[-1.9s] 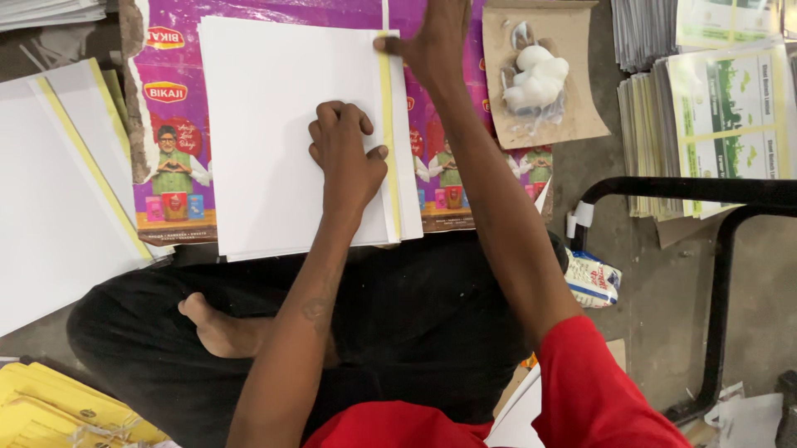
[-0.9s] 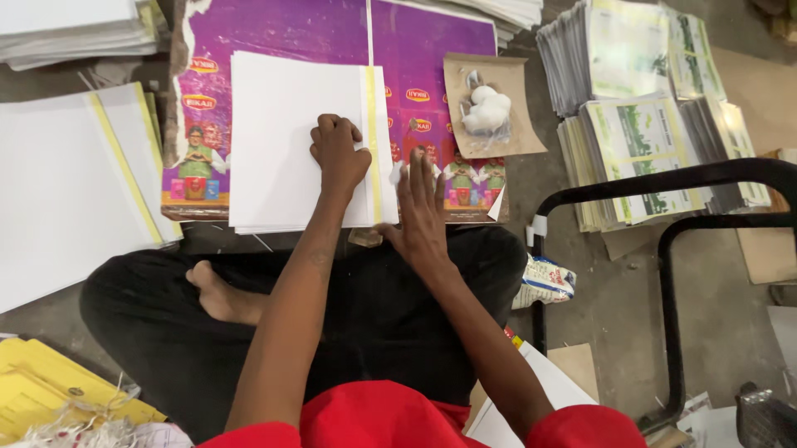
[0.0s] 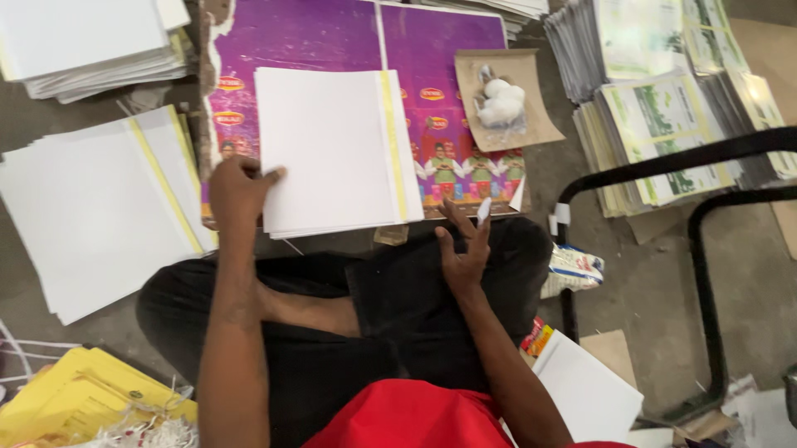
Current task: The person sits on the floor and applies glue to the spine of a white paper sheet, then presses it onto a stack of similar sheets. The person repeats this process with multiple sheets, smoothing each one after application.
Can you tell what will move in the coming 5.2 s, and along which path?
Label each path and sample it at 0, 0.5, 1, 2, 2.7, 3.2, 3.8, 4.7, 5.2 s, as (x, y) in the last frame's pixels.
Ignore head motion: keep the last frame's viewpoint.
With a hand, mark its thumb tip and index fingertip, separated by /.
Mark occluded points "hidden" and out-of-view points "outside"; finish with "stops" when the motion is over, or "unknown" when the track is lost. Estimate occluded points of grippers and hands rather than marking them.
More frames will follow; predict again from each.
white folded paper cover with yellow spine: (331, 149) (298, 154) (302, 167) (373, 247) (355, 300) (343, 280) (307, 243) (83, 198) (113, 191)
left hand: (283, 169)/(258, 169) (242, 175)/(226, 172) (243, 207)/(244, 212) (196, 275)/(196, 259) (268, 330)/(276, 303) (261, 311)/(272, 307) (198, 338)/(194, 284) (24, 229)/(17, 226) (303, 159)/(306, 133)
right hand: (439, 226)/(483, 198) (441, 224)/(486, 192) (349, 200)/(377, 136) (415, 201)/(432, 149) (471, 271)/(490, 222) (479, 259)/(424, 265) (403, 233)/(481, 187) (422, 250)/(475, 206) (398, 212)/(409, 169)

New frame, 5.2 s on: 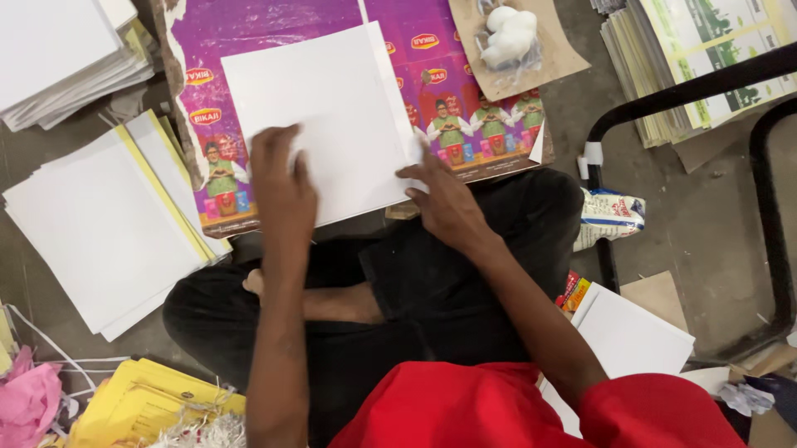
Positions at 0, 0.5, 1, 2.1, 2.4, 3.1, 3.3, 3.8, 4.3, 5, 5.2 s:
white folded paper cover with yellow spine: (324, 124) (324, 124) (324, 124) (324, 124) (324, 124) (324, 124) (324, 124) (324, 124) (311, 136) stops
left hand: (297, 156)/(293, 126) (356, 109)/(358, 93) (350, 125)/(353, 99) (344, 129)/(350, 101) (343, 128)/(350, 102) (356, 114)/(356, 102) (355, 119)/(357, 104) (354, 123)/(353, 107) (389, 120)/(353, 112) (383, 117)/(353, 110) (375, 112)/(353, 111)
right hand: (412, 192)/(416, 144) (402, 186)/(414, 133) (410, 83)/(394, 36) (429, 155)/(389, 135) (440, 217)/(405, 188) (413, 154)/(440, 99) (412, 159)/(434, 105) (417, 153)/(436, 103) (396, 162)/(421, 110) (400, 155)/(422, 113) (406, 153)/(421, 116)

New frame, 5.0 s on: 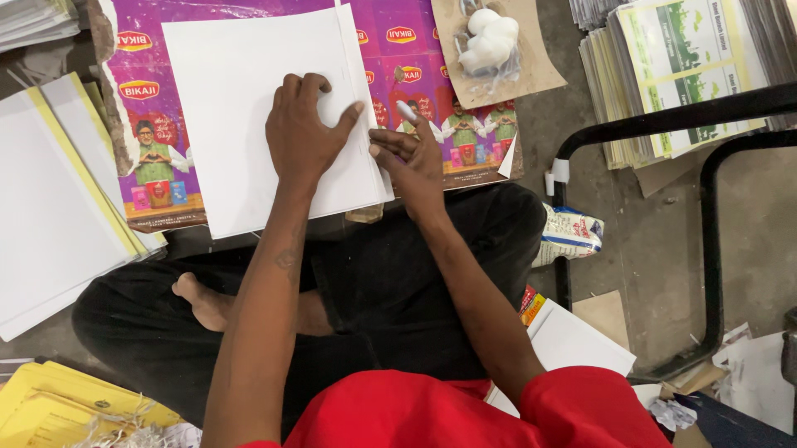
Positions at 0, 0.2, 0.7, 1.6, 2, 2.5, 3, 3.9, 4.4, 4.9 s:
left hand: (359, 106)/(325, 95) (350, 100)/(325, 96) (348, 102)/(325, 95) (348, 104)/(325, 94) (346, 103)/(324, 96) (353, 98)/(324, 99) (351, 105)/(322, 102) (337, 104)/(317, 96) stops
right hand: (373, 150)/(401, 107) (380, 148)/(398, 110) (383, 145)/(390, 115) (380, 141)/(397, 101) (372, 136)/(406, 73) (357, 131)/(399, 69) (362, 133)/(392, 80) (330, 14)/outside (354, 136)/(402, 52) (359, 212)/(426, 134)

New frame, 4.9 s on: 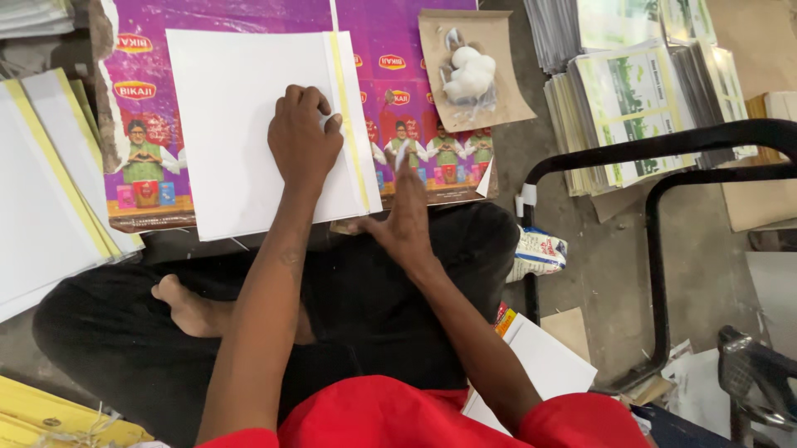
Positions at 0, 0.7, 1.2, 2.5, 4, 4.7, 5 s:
white folded paper cover with yellow spine: (269, 132) (269, 132) (269, 132) (252, 144) (32, 195) stops
left hand: (337, 120)/(322, 116) (359, 183)/(327, 111) (352, 189)/(330, 120) (229, 158)/(143, 129) (287, 192)/(286, 168) (328, 140)/(335, 117) (326, 142)/(335, 119)
right hand: (349, 220)/(416, 148) (386, 210)/(436, 167) (356, 181)/(406, 116) (423, 179)/(472, 147) (459, 138)/(451, 95) (390, 66)/(347, 35) (397, 77)/(364, 60)

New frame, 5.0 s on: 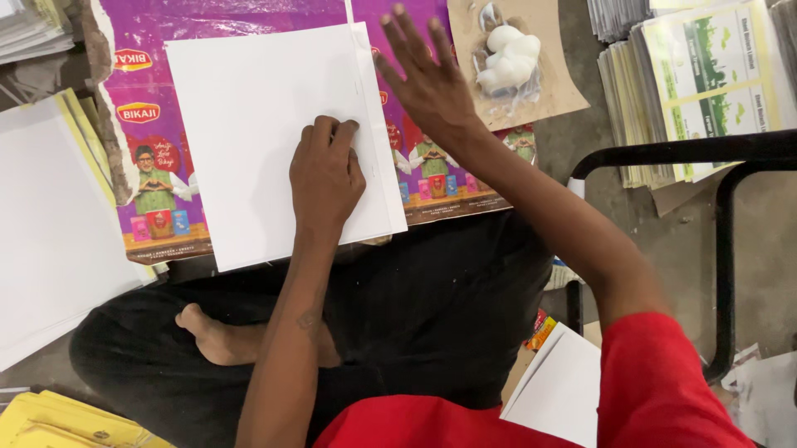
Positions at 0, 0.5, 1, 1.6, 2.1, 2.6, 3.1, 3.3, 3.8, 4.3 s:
left hand: (343, 153)/(352, 127) (345, 156)/(352, 128) (342, 156)/(352, 127) (345, 155)/(352, 126) (342, 155)/(352, 125) (344, 153)/(351, 126) (342, 151)/(349, 125) (353, 147)/(351, 128) (396, 149)/(347, 123) (386, 152)/(345, 129)
right hand: (423, 65)/(385, 48) (372, 59)/(362, 29) (380, 54)/(368, 18) (375, 63)/(363, 32) (380, 54)/(370, 18) (390, 141)/(373, 113) (404, 253)/(389, 205) (407, 274)/(390, 226) (417, 246)/(416, 212) (419, 238)/(430, 195)

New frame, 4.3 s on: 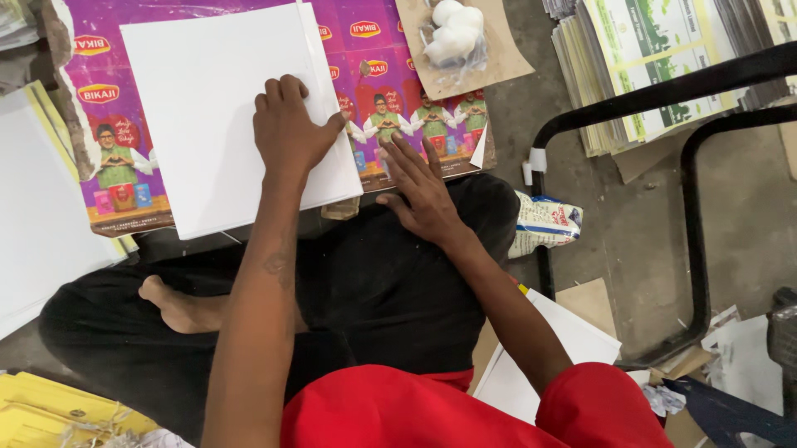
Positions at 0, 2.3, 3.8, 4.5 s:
white folded paper cover with yellow spine: (239, 119) (242, 114) (242, 114) (262, 121)
left hand: (343, 120)/(301, 99) (325, 126)/(301, 75) (315, 56)/(263, 48) (282, 63)/(251, 49)
right hand: (377, 199)/(381, 152) (307, 42)/outside (365, 195)/(426, 127) (386, 187)/(450, 137)

